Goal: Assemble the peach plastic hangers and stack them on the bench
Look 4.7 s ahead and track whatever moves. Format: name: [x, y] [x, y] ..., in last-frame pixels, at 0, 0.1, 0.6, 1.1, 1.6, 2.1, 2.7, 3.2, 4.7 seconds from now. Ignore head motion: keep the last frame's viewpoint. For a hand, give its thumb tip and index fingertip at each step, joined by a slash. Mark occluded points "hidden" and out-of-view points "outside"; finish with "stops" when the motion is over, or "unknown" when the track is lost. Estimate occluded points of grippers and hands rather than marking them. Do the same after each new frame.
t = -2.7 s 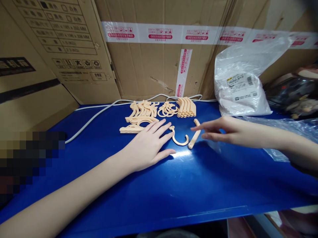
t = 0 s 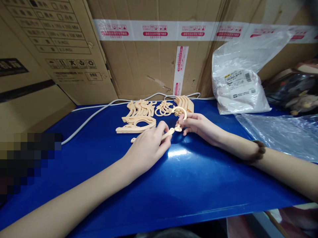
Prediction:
peach plastic hanger hook: [184, 114] [184, 114] [185, 116] [179, 122] [181, 117] [182, 118] [184, 117] [184, 117] [172, 119]
peach plastic hanger arm: [162, 138] [162, 138] [163, 137] [164, 135] [166, 134] [167, 137] [168, 138] [168, 139] [155, 153]
right hand: [178, 124]/[179, 122] [179, 123]/[179, 121] [180, 125]/[176, 109] [175, 135]/[168, 116] [178, 125]/[174, 112] [177, 128]/[174, 114] [177, 128]/[174, 110] [179, 127]/[171, 109] [187, 99]/[192, 101]

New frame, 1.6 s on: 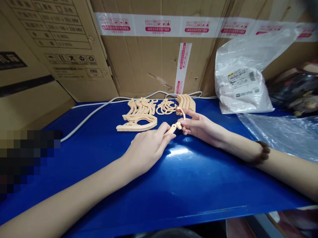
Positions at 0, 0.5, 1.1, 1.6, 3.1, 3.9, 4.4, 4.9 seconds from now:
peach plastic hanger hook: [184, 115] [185, 116] [187, 115] [187, 115] [174, 117] [172, 118] stops
peach plastic hanger arm: [167, 133] [169, 135] [169, 137] [170, 137] [157, 152] [155, 151] stops
peach plastic hanger arm: hidden hidden hidden hidden [193, 102] [198, 92] [206, 115] [182, 130]
left hand: [172, 134]/[166, 141] [172, 137]/[167, 138] [172, 139]/[165, 138] [173, 140]/[165, 140] [176, 135]/[173, 138] [172, 135]/[172, 137] stops
right hand: [180, 123]/[176, 111] [180, 126]/[176, 113] [180, 126]/[177, 108] [182, 125]/[174, 107] [189, 97]/[194, 99] [198, 91]/[199, 91] [197, 96]/[198, 112] [182, 131]/[182, 139]

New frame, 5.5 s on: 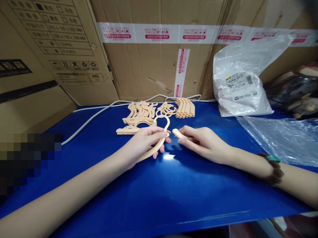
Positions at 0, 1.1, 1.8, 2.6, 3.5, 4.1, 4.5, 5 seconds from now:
peach plastic hanger hook: [167, 120] [171, 123] [171, 124] [172, 122] [175, 125] [181, 126] [183, 126] [178, 124]
peach plastic hanger arm: [152, 151] [152, 153] [152, 155] [151, 155] [160, 151] [162, 153] [162, 150] [163, 146]
peach plastic hanger arm: [181, 136] [178, 141] [177, 144] [176, 145] [176, 143] [191, 145] [191, 135] [182, 122]
left hand: [171, 133]/[172, 137] [171, 135]/[174, 140] [172, 140]/[173, 141] [171, 138]/[176, 139] [174, 138]/[177, 143] [179, 156]/[171, 154] [175, 151]/[165, 153] [177, 148]/[165, 151]
right hand: [180, 143]/[181, 143] [177, 144]/[176, 142] [177, 147]/[177, 144] [178, 149]/[178, 148] [176, 147]/[183, 152] [179, 152]/[179, 145] [178, 152]/[186, 135] [183, 141]/[181, 137]

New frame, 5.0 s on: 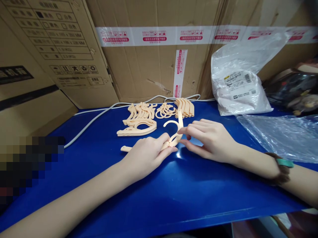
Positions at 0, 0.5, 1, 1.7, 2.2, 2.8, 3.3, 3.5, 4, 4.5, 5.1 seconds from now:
peach plastic hanger hook: [177, 124] [173, 122] [177, 125] [178, 131] [179, 131] hidden hidden hidden [179, 132] [179, 130] [179, 129]
peach plastic hanger arm: [163, 147] [171, 154] [176, 149] [178, 144] [179, 144] [173, 144] [173, 144] [173, 144] [173, 144] [172, 146] [171, 149]
peach plastic hanger arm: [181, 123] [176, 119] [176, 119] [175, 128] [176, 128] [173, 128] [173, 128] [173, 128] [173, 128] [177, 128] [181, 128]
peach notched hanger end piece: hidden hidden hidden hidden hidden [130, 113] [116, 100] [118, 93] [177, 122] [174, 144] [160, 130]
left hand: [177, 148]/[165, 152] [177, 158]/[175, 152] [174, 152]/[174, 148] [167, 145]/[172, 145] [165, 134]/[168, 133] [134, 115]/[130, 118] [120, 107]/[119, 109] [124, 106]/[123, 101] [146, 134]/[167, 124] [180, 151]/[170, 146] [166, 129]/[153, 139]
right hand: [183, 142]/[181, 137] [181, 138]/[180, 135] [187, 131]/[184, 132] [189, 128]/[183, 130] [184, 130]/[183, 129] [178, 146]/[173, 143] [178, 147]/[174, 144] [177, 147]/[172, 144] [184, 127]/[179, 120] [181, 145]/[175, 141] [176, 151]/[173, 146]

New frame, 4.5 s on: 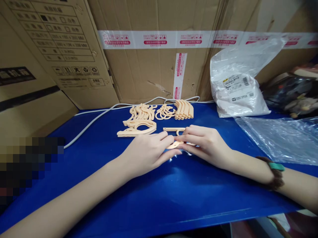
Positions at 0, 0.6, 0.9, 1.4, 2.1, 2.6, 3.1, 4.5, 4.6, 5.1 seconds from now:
peach plastic hanger hook: [178, 132] [179, 130] [179, 130] [183, 128] [183, 125] [183, 126] stops
peach plastic hanger arm: [171, 147] [171, 149] [170, 149] [174, 141] [175, 141] [175, 144] stops
peach plastic hanger arm: [176, 129] [181, 129] [183, 125] [186, 125] [187, 120] [187, 122] stops
peach notched hanger end piece: [173, 145] [160, 131] [161, 132] hidden hidden [165, 143] [165, 145] stops
left hand: [179, 152]/[169, 147] [166, 130]/[153, 140] [167, 134]/[156, 143] [165, 134]/[161, 146] [166, 137]/[160, 150] [170, 147]/[159, 149] [167, 144]/[158, 147] [168, 148]/[158, 150] [168, 148]/[158, 151] [168, 148]/[158, 153]
right hand: [180, 146]/[175, 142] [175, 152]/[173, 147] [175, 154]/[176, 151] [178, 144]/[176, 141] [177, 145]/[173, 141] [178, 148]/[172, 143] stops

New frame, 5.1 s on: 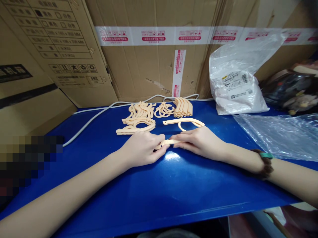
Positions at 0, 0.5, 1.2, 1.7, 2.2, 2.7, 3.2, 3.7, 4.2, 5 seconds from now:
peach plastic hanger hook: [179, 124] [179, 122] [177, 126] [174, 123] [174, 123] [174, 123] [174, 124] [173, 123] [170, 130] [171, 131]
peach plastic hanger arm: [173, 141] [173, 138] [176, 135] [180, 150] [177, 154] [174, 155] [174, 155] [174, 157] [172, 162] [176, 148]
peach plastic hanger arm: [183, 120] [183, 117] [176, 121] [176, 119] [176, 118] [176, 118] [176, 119] [176, 118] [174, 125] [176, 126]
peach notched hanger end piece: [162, 143] [161, 141] [159, 140] [162, 153] [160, 157] [167, 147] [171, 149] [169, 154] [166, 158] [167, 144]
left hand: [166, 145]/[157, 150] [166, 142]/[156, 146] [164, 138]/[155, 142] [170, 159]/[161, 157] [162, 153]/[167, 152] [164, 144]/[171, 141] [167, 144]/[165, 144] [169, 146]/[162, 151] [168, 146]/[160, 145] [166, 143]/[162, 141]
right hand: [176, 146]/[169, 142] [176, 143]/[173, 138] [181, 125]/[179, 126] [183, 126]/[179, 128] [182, 128]/[176, 128] [182, 130]/[176, 128] [181, 130]/[176, 129] [181, 130]/[176, 129] [181, 135]/[174, 134] [178, 139]/[181, 140]

